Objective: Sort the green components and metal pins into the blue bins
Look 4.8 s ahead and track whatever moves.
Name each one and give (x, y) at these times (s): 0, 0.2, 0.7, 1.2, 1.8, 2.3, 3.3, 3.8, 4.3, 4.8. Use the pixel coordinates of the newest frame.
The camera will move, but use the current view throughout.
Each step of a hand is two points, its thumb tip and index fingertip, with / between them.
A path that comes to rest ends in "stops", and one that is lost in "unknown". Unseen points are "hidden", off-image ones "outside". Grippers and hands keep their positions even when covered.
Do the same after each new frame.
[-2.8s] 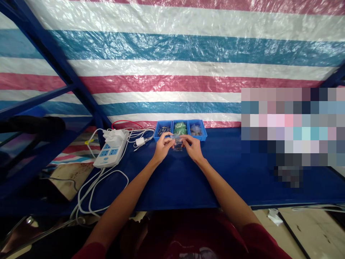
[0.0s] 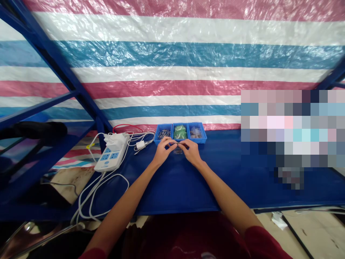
small clear plastic bag: (177, 148) (177, 147) (177, 147) (180, 148) (178, 143) (178, 147) (177, 142) (178, 143) (177, 144) (190, 131)
left hand: (177, 145)/(176, 144) (175, 143)/(173, 143) (164, 136)/(168, 140) (178, 153)/(177, 150) (175, 143)/(176, 144) (177, 147)/(176, 146) (174, 140)/(176, 142) (176, 142)/(174, 143) (175, 143)/(174, 142) (169, 139)/(170, 143)
right hand: (179, 144)/(177, 147) (180, 144)/(176, 141) (181, 141)/(181, 145) (182, 142)/(181, 145) (181, 141)/(179, 140) (180, 144)/(179, 147) (181, 143)/(179, 144) (181, 144)/(178, 142) (182, 147)/(176, 139) (186, 136)/(185, 137)

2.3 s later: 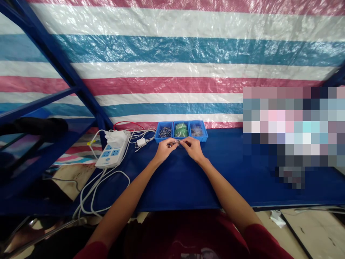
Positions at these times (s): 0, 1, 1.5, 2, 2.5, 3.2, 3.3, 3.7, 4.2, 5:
small clear plastic bag: (179, 145) (178, 140) (179, 141) (178, 142) (191, 129) hidden hidden hidden hidden hidden
left hand: (178, 144)/(177, 144) (175, 138)/(176, 140) (177, 140)/(174, 141) (176, 140)/(174, 139) (169, 137)/(171, 141) (171, 147)/(172, 146) (171, 147)/(171, 147) (171, 146)/(173, 147) (177, 142)/(177, 143) (177, 142)/(176, 147)
right hand: (181, 142)/(180, 145) (182, 141)/(180, 142) (182, 142)/(179, 140) (183, 145)/(177, 137) (187, 134)/(186, 135) (184, 140)/(182, 140) (183, 140)/(182, 141) (183, 141)/(180, 142) stops

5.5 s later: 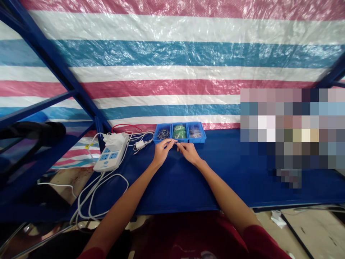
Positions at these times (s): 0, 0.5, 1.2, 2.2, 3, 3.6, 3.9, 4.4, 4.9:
left hand: (173, 141)/(176, 142) (175, 144)/(172, 141) (172, 142)/(170, 149) (175, 144)/(174, 140) (161, 137)/(160, 137) (172, 150)/(171, 150) (171, 149)/(171, 150) (175, 145)/(175, 145) (174, 144)/(174, 141)
right hand: (177, 143)/(179, 152) (177, 145)/(176, 146) (176, 145)/(176, 149) (177, 144)/(175, 146) (180, 141)/(180, 150) (179, 142)/(180, 150) (179, 142)/(179, 151) (178, 144)/(176, 144) (179, 143)/(178, 146)

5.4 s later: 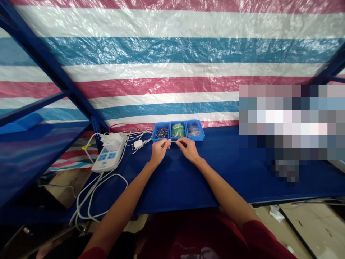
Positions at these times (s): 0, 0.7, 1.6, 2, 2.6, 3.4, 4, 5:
left hand: (171, 140)/(170, 147) (170, 141)/(171, 142) (156, 127)/(156, 123) (173, 145)/(173, 142) (173, 147)/(174, 147) (172, 140)/(172, 142) (172, 140)/(168, 151) (172, 140)/(175, 139)
right hand: (177, 142)/(176, 145) (177, 141)/(176, 147) (183, 136)/(180, 142) (183, 136)/(180, 142) (179, 140)/(178, 143) (177, 142)/(176, 140) (176, 144)/(177, 148) (179, 139)/(178, 146)

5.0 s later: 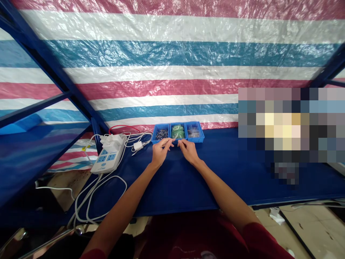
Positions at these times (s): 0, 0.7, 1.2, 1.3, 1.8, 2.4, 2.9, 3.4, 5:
bunch of clear bags of pins: (194, 132) (194, 132) (194, 132) (194, 132) (193, 133) (193, 134) (193, 130) (174, 154) (176, 157)
left hand: (172, 141)/(175, 140) (148, 127)/(150, 122) (167, 141)/(169, 141) (167, 141)/(169, 141) (166, 140)/(168, 140) (166, 140)/(168, 140) (167, 140)/(168, 141) (158, 136)/(161, 135) (163, 142)/(166, 141)
right hand: (179, 141)/(178, 148) (181, 138)/(181, 146) (186, 137)/(184, 140) (191, 134)/(188, 133) (196, 136)/(188, 133) (193, 136)/(189, 132) (194, 126)/(190, 125) (173, 150)/(170, 146) (181, 145)/(178, 143)

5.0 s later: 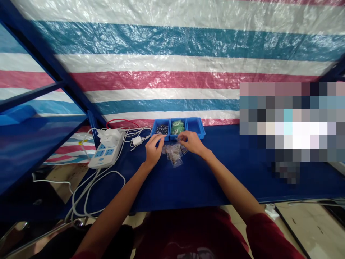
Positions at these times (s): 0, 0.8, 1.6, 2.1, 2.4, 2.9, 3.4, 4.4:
bunch of clear bags of pins: (174, 153) (174, 153) (174, 153) (174, 153) (174, 153) (174, 153) (176, 163) (174, 163)
large bunch of green component bags: (178, 127) (180, 130) (177, 122) (176, 148) (175, 147) (174, 150) (174, 151) (176, 154)
small bunch of green component bags: hidden hidden hidden (179, 130) (178, 130) (178, 125) (180, 148) (181, 148)
left hand: (162, 138)/(166, 137) (179, 137)/(184, 124) (179, 128)/(180, 118) (180, 156)/(180, 141) (178, 158)/(179, 144) (171, 152)/(171, 141) (173, 154)/(175, 144) (175, 154)/(175, 144)
right hand: (181, 141)/(177, 139) (194, 136)/(189, 133) (193, 140)/(185, 134) (183, 129)/(178, 126) (179, 131)/(176, 130) (181, 127)/(176, 125) (180, 155)/(181, 142) (177, 162)/(183, 142)

